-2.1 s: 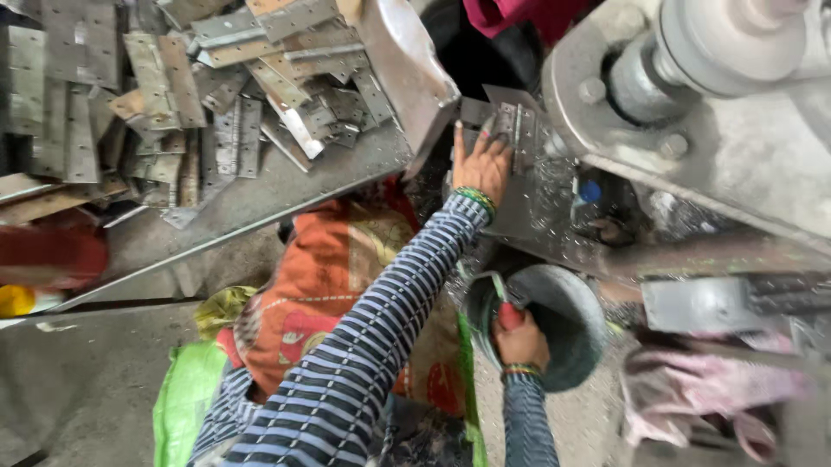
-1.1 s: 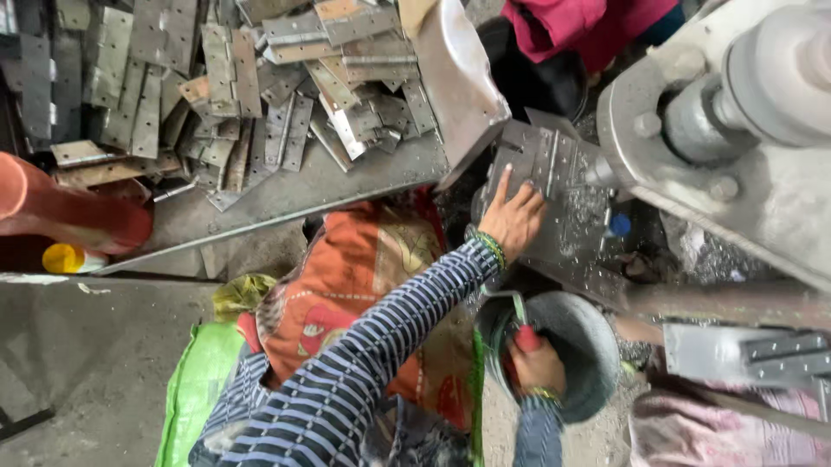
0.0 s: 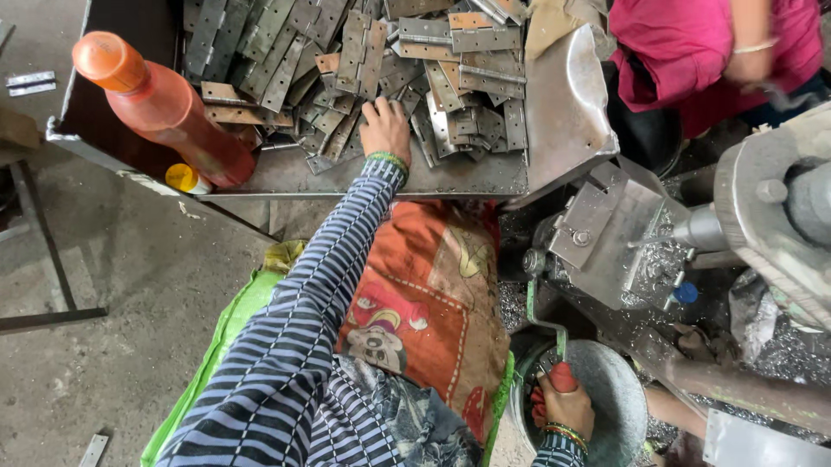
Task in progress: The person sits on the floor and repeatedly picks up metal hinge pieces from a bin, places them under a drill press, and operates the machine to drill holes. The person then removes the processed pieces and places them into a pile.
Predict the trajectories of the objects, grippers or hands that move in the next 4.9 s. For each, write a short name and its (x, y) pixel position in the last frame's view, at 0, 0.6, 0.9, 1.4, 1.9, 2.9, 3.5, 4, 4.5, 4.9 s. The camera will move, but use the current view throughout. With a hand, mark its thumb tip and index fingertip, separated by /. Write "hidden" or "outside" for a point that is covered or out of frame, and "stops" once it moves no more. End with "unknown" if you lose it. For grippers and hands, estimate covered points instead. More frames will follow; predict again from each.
crank handle with red grip: (562, 376) (555, 376) (551, 376) (554, 378) (544, 379) (542, 379) (540, 379) (556, 380) stops
steel hinge: (387, 119) (430, 158) (597, 262) (593, 275) (597, 266) (617, 236) (623, 212) (608, 247) (602, 287) (592, 271)
left hand: (395, 120)/(390, 108) (405, 187)/(413, 164) (554, 248)/(573, 244) (571, 313)/(585, 268) (590, 303)/(598, 260) (604, 267)/(613, 239) (593, 228)/(617, 211) (598, 296)/(602, 246) (590, 295)/(617, 285) (587, 326)/(602, 297)

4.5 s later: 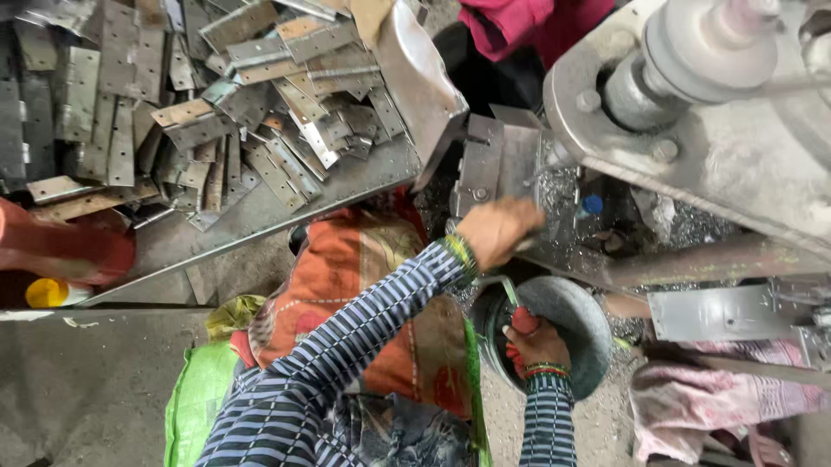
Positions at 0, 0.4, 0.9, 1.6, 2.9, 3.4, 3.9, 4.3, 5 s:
steel hinge: (522, 227) (511, 216) (514, 207) (513, 191) (516, 156) (481, 198) hidden hidden hidden
steel hinge: (284, 175) (284, 175) (284, 175) (284, 175) (284, 175) (284, 175) (284, 175) (293, 173) (426, 189)
left hand: (517, 238)/(535, 219) (527, 265)/(530, 234) (521, 241)/(513, 202) (518, 232)/(510, 196) (507, 201)/(505, 189) (487, 230)/(495, 203) (301, 165)/(273, 132) (296, 158)/(280, 135) (413, 210)/(430, 181)

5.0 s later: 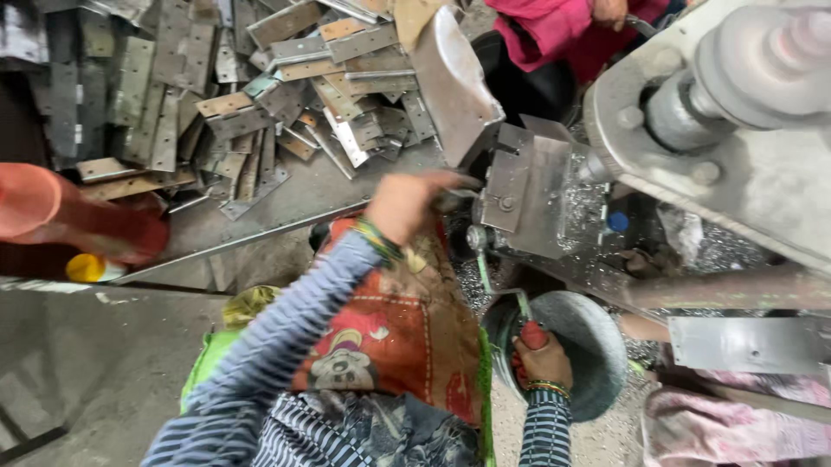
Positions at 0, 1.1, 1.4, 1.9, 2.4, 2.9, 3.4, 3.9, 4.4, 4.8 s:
crank handle with red grip: (531, 333) (534, 340) (549, 334) (551, 331) (534, 338) (531, 339) (527, 342) (546, 333) stops
steel hinge: (454, 195) (539, 220) (537, 222) (536, 222) (538, 200) (542, 187) (546, 168) (543, 206) (540, 224) (537, 222)
left hand: (436, 214)/(455, 187) (546, 251)/(539, 209) (540, 256)/(535, 214) (536, 249)/(534, 210) (534, 237)/(535, 203) (545, 221)/(541, 186) (545, 209)/(545, 167) (546, 263)/(535, 211) (530, 266)/(553, 202) (527, 259)/(541, 246)
right hand: (514, 340)/(532, 339) (514, 345)/(539, 346) (533, 350)/(541, 368) (533, 342)/(540, 357) (516, 343)/(543, 347) (511, 342)/(531, 343) (511, 344)/(532, 344) (525, 341)/(536, 351) (524, 339)/(532, 356) (526, 340)/(535, 350)

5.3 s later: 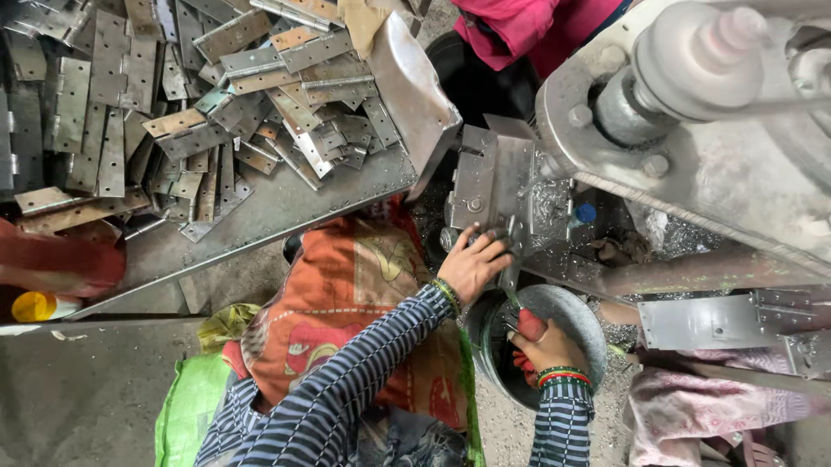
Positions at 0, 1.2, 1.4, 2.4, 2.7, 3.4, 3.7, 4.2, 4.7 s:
crank handle with red grip: (528, 324) (531, 324) (514, 335) (529, 328) (511, 333) (515, 334) (525, 332) (530, 329) (521, 334)
steel hinge: (509, 246) (512, 223) (511, 219) (508, 206) (508, 200) (512, 186) stops
left hand: (491, 270)/(510, 255) (516, 268)/(509, 211) (515, 262)/(508, 209) (510, 245)/(507, 208) (511, 239)/(506, 208) (511, 216)/(511, 189) (503, 210)/(509, 188) stops
right hand: (512, 336)/(533, 333) (513, 339)/(528, 343) (499, 339)/(519, 336) (514, 346)/(525, 352) (492, 336)/(512, 331) (499, 337)/(520, 338) (505, 340)/(523, 348) (515, 343)/(533, 354) (504, 338)/(518, 341)

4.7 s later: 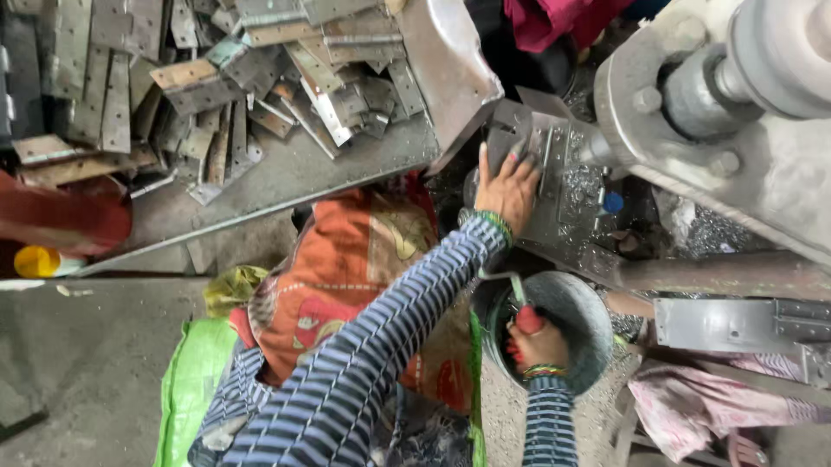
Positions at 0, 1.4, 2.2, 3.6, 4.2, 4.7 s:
crank handle with red grip: (527, 319) (531, 306) (531, 310) (535, 301) (523, 314) (521, 313)
steel hinge: (541, 162) (314, 166) hidden hidden hidden hidden
steel hinge: hidden hidden hidden (229, 93) (349, 137) (503, 209)
left hand: (521, 195)/(536, 168) (332, 186)/(336, 172) (275, 127)/(265, 106) (271, 137)/(251, 113) (336, 123)/(313, 102) (468, 202)/(460, 200)

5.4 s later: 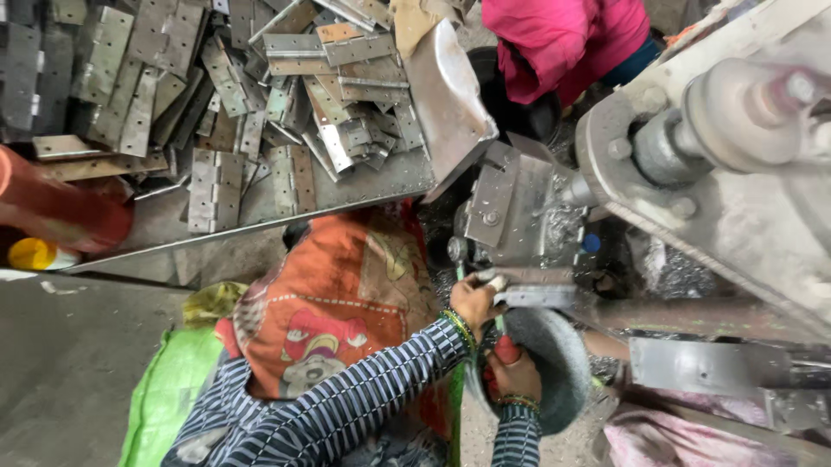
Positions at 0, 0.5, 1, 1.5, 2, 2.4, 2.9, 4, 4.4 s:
crank handle with red grip: (505, 349) (504, 349) (502, 354) (519, 352) (526, 351) (506, 354) (502, 353) (500, 354) (517, 348)
steel hinge: (535, 288) (514, 260) (521, 242) (523, 242) (521, 241) (519, 232) (520, 219) (527, 200) (527, 201)
left hand: (499, 283)/(497, 273) (499, 293)/(480, 261) (527, 282)/(520, 235) (522, 284)/(521, 237) (533, 283)/(524, 235) (525, 269)/(520, 227) (519, 253)/(517, 215) (510, 246)/(521, 222) (469, 269)/(484, 249)
right hand: (486, 353)/(511, 352) (485, 354)/(507, 353) (495, 356)/(507, 362) (500, 363)/(509, 374) (509, 367)/(519, 378) (493, 352)/(509, 363) (483, 357)/(505, 358) (481, 353)/(500, 356) (497, 357)/(511, 361)

